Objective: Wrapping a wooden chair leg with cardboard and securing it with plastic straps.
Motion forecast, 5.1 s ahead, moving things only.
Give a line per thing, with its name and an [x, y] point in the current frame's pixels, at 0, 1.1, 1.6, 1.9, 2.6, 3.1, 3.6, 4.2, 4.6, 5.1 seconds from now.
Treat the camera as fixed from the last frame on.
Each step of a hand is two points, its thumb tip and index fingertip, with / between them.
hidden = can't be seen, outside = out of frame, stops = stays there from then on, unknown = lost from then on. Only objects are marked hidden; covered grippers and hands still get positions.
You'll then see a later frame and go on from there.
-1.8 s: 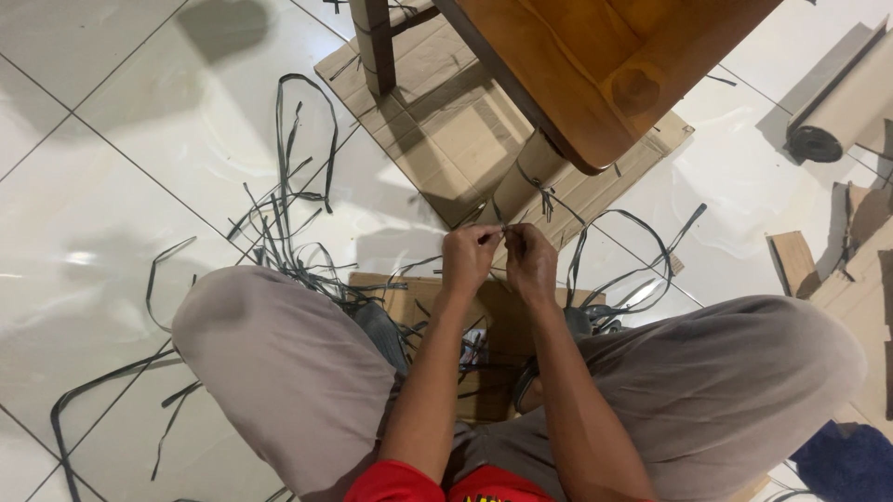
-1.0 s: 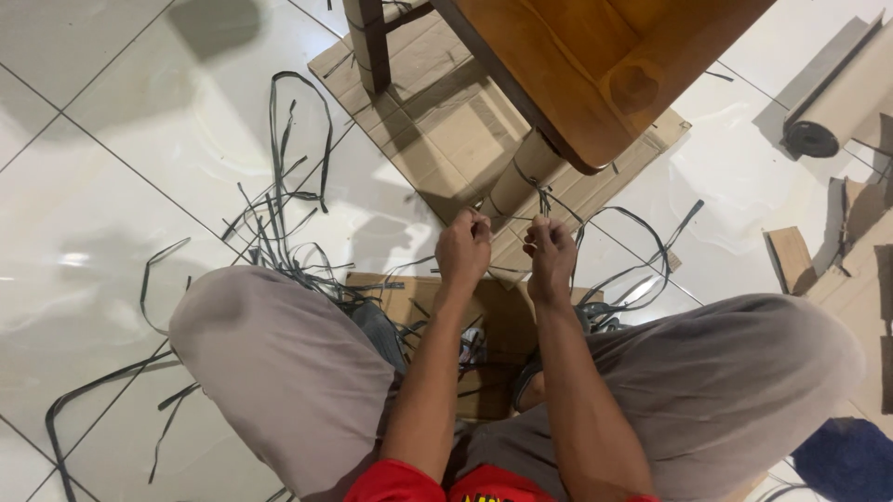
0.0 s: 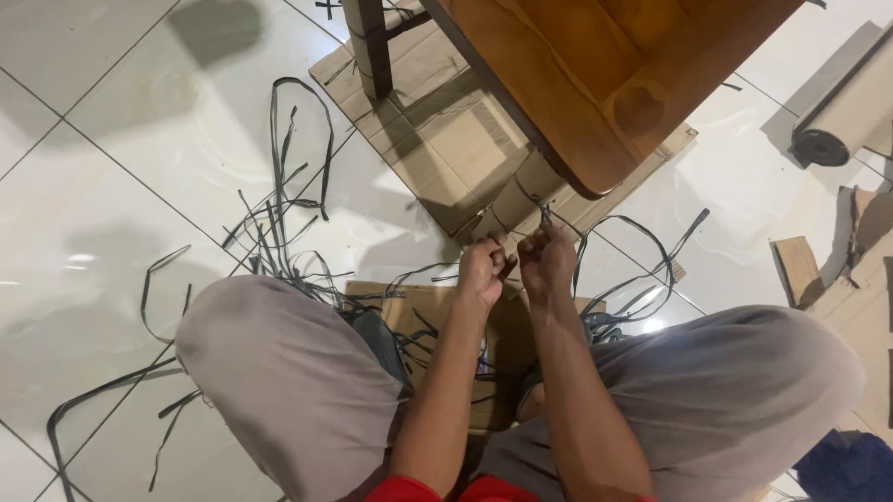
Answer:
right hand: [547, 224]/[552, 228] [517, 232]/[511, 236] [508, 237]/[508, 236] [507, 238]/[506, 238] [509, 245]/[506, 240] [508, 239]/[508, 239] [511, 238]/[511, 238] [513, 239]/[512, 234] stops

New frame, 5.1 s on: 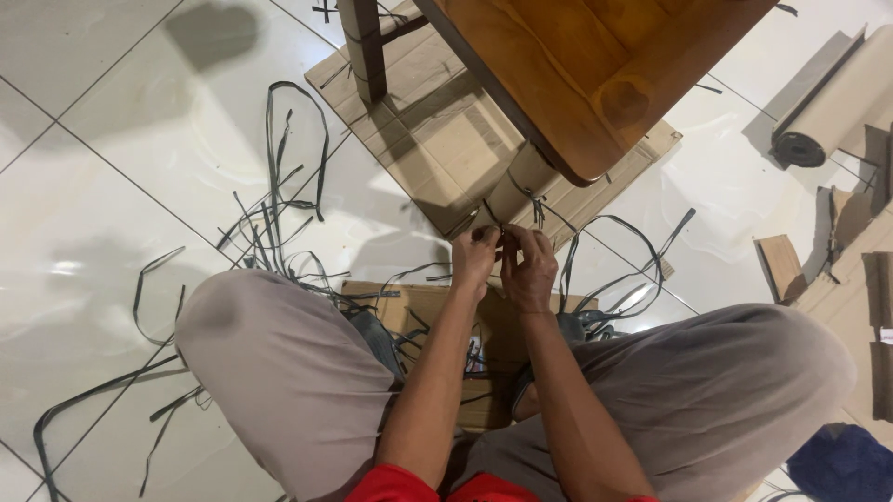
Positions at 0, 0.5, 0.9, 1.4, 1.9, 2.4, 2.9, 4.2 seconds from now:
black plastic strap: [497, 223] [496, 223] [497, 222] [497, 227] [498, 224] [504, 226] [504, 226] [516, 232]
left hand: [496, 223]/[494, 222] [492, 219]/[494, 240] [490, 219]/[495, 241] [494, 237]/[494, 231] [493, 234]/[495, 230] [489, 225]/[487, 226] [492, 225]/[489, 227] [400, 261]/[396, 259]
right hand: [509, 239]/[505, 228] [506, 237]/[500, 233] [508, 234]/[502, 232] [502, 234]/[501, 237] [503, 232]/[502, 235] [526, 221]/[523, 234] [524, 221]/[526, 234] [471, 285]/[476, 285]

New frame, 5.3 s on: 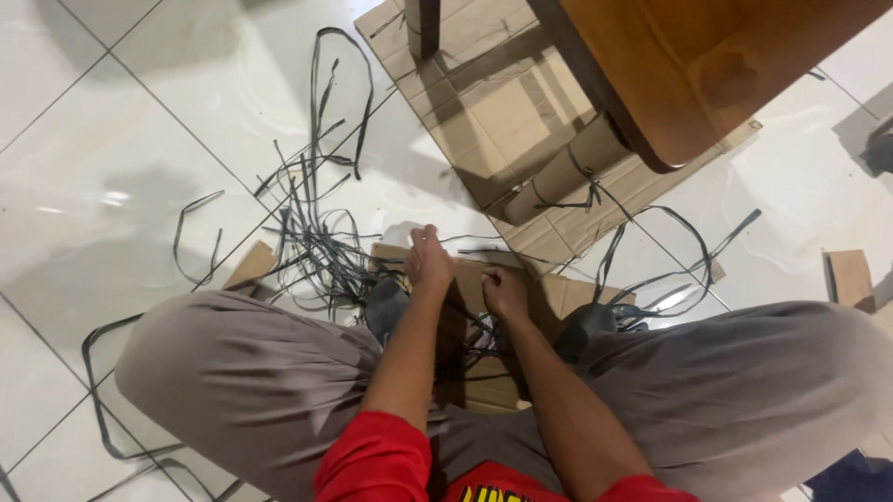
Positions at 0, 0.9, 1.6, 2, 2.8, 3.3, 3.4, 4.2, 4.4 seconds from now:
black plastic strap: [467, 237] [466, 244] [536, 254] [551, 249] [562, 214] [553, 216] [548, 223] [540, 234] [537, 242]
left hand: [441, 253]/[435, 232] [445, 220]/[445, 222] [526, 233]/[524, 231] [549, 234]/[542, 234] [552, 185]/[552, 192] [567, 164]/[573, 166] [551, 171]/[561, 176] [522, 228]/[515, 228] [527, 237]/[520, 237]
right hand: [483, 277]/[483, 273] [507, 241]/[509, 240] [546, 263]/[550, 262] [553, 252]/[553, 257] [585, 204]/[577, 221] [574, 219]/[569, 222] [557, 234]/[561, 239] [559, 239]/[556, 244] [550, 247]/[547, 250]

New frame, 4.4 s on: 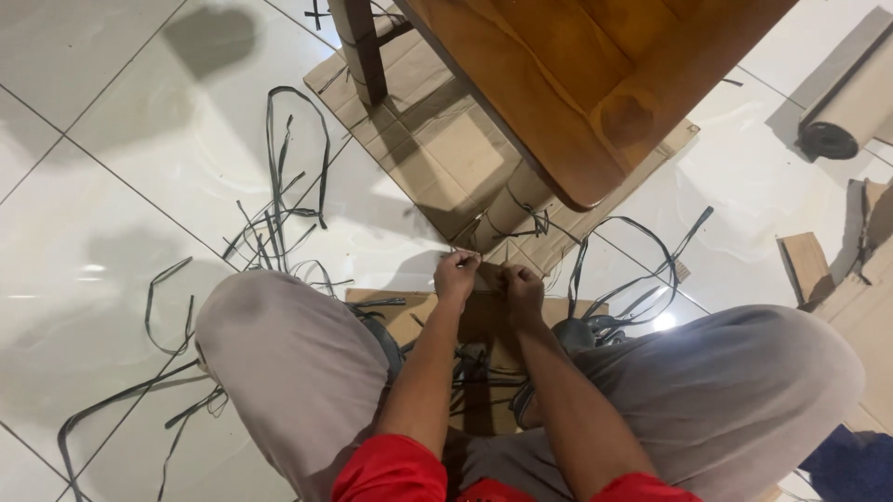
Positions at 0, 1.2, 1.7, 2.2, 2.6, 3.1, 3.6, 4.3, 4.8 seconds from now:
left hand: [480, 259]/[475, 259] [468, 285]/[474, 272] [472, 279]/[471, 270] [469, 272]/[476, 263] [468, 253]/[460, 249] [472, 251]/[464, 256] [476, 274]/[479, 265] [458, 269]/[457, 266] [457, 264]/[466, 263]
right hand: [504, 266]/[501, 269] [477, 265]/[482, 261] [483, 270]/[480, 263] [481, 272]/[478, 269] [482, 267]/[484, 268] [484, 267]/[487, 272] [483, 271]/[485, 274] [492, 275]/[494, 271] [504, 273]/[499, 261]

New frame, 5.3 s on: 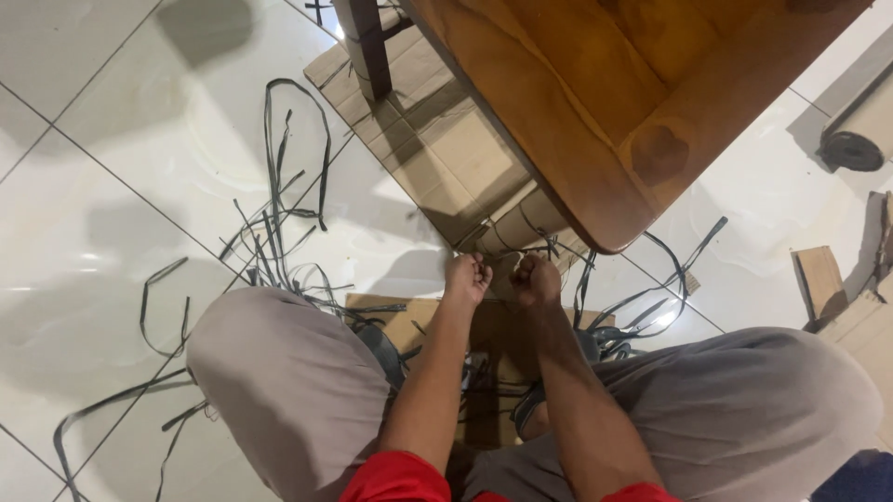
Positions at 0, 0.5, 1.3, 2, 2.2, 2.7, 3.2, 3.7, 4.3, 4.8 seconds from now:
left hand: [473, 259]/[479, 256] [470, 264]/[475, 263] [491, 280]/[492, 268] [491, 262]/[490, 255] [491, 263]/[490, 258] [489, 277]/[491, 272] [470, 257]/[481, 264] [492, 264]/[485, 263] stops
right hand: [531, 255]/[536, 260] [538, 255]/[521, 255] [497, 276]/[504, 266] [501, 257]/[500, 261] [502, 257]/[500, 262] [499, 272]/[498, 264] [500, 272]/[498, 268] [499, 277]/[497, 272] [504, 275]/[506, 268] [500, 281]/[496, 274]

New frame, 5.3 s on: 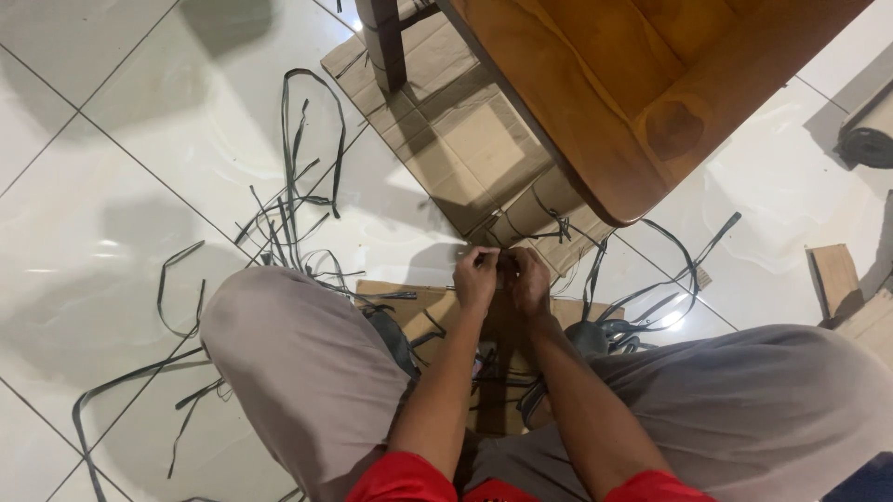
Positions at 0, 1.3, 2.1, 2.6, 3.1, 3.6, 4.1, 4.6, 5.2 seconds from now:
left hand: [495, 252]/[495, 254] [487, 251]/[488, 251] [478, 234]/[484, 235] [481, 236]/[483, 232] [470, 208]/[468, 211] [438, 105]/[439, 102] [540, 2]/outside outside outside
right hand: [506, 269]/[501, 259] [511, 257]/[514, 259] [508, 268]/[509, 268] [506, 282]/[507, 280] [501, 297]/[500, 289] [529, 237]/[522, 247] [644, 209]/[635, 201] [766, 42]/[837, 9] outside

